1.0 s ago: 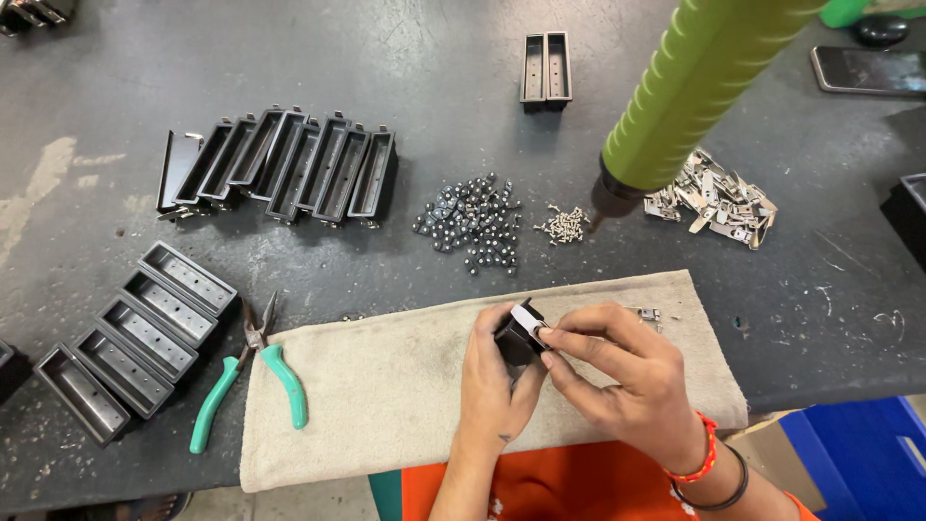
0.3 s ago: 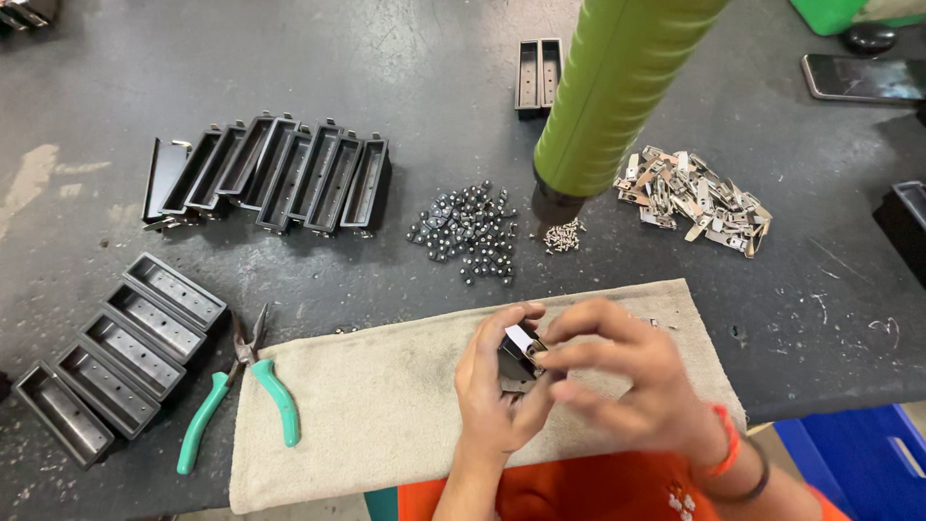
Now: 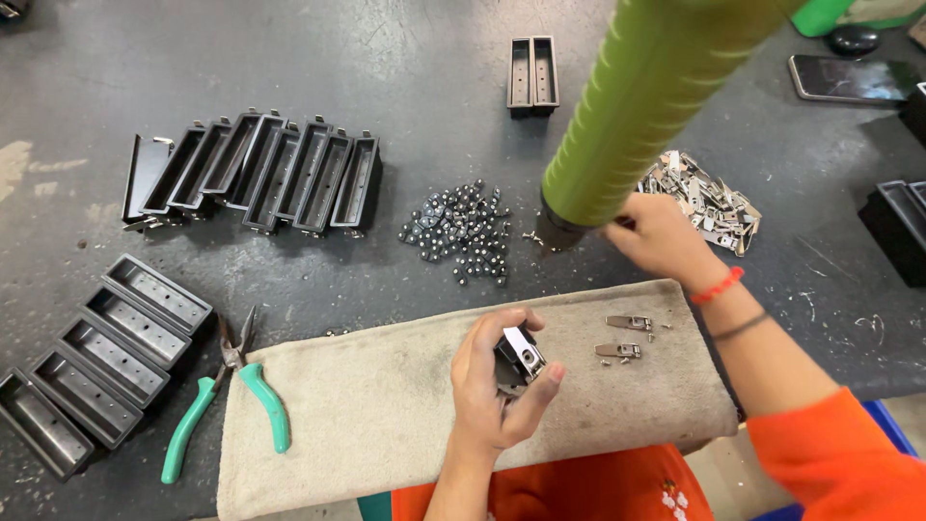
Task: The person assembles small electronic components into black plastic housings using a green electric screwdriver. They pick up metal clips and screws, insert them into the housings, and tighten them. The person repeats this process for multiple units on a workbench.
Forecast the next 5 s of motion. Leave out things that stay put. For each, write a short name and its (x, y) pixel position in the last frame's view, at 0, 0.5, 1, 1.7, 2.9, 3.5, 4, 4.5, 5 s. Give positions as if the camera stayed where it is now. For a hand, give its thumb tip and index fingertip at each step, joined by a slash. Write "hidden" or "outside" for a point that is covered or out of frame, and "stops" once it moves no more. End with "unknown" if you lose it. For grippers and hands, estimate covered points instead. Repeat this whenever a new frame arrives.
black plastic housing with metal clip: (517, 359) (519, 366) (522, 366) (522, 366) (525, 364) (535, 358) (539, 351) stops
small silver screw: hidden hidden hidden (582, 248) hidden hidden (551, 347) stops
left hand: (559, 365)/(523, 315) (562, 373)/(521, 322) (569, 372)/(520, 321) (569, 370)/(518, 320) (572, 369)/(522, 320) (577, 366)/(530, 309) (583, 360)/(535, 305) stops
right hand: (595, 228)/(591, 214) (583, 233)/(584, 225) (592, 244)/(590, 238) (591, 255)/(590, 236) (592, 287)/(593, 272) (561, 373)/(554, 354) (584, 372)/(556, 353) (589, 368)/(558, 353) (598, 363)/(570, 344)

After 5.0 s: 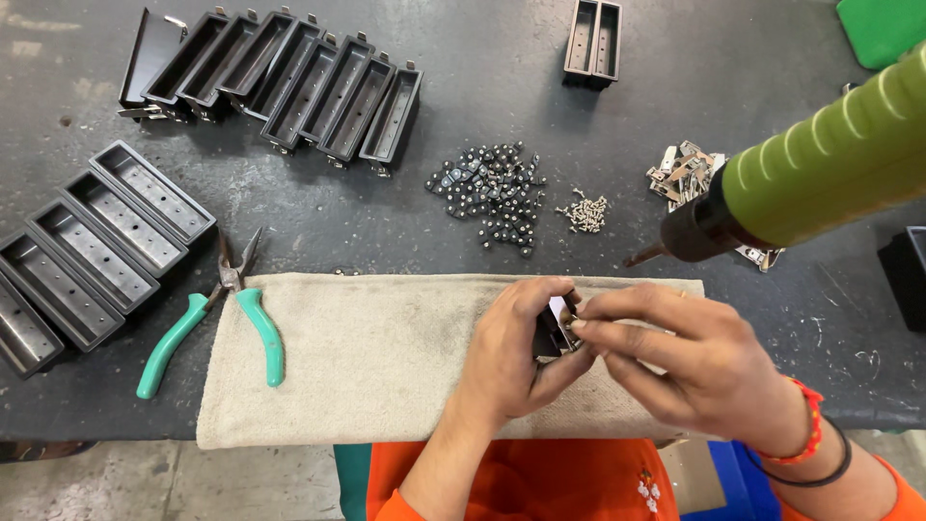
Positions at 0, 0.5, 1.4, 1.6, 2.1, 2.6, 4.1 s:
green electric screwdriver: (813, 166) (813, 166) (813, 166) (813, 166) (813, 166) (813, 166) (792, 354)
right hand: (618, 351)/(598, 327) (820, 307)/(803, 198) (584, 349)/(580, 324) (580, 344)/(580, 323) (580, 333)/(582, 317) (788, 200)/(790, 196) outside/(846, 379)

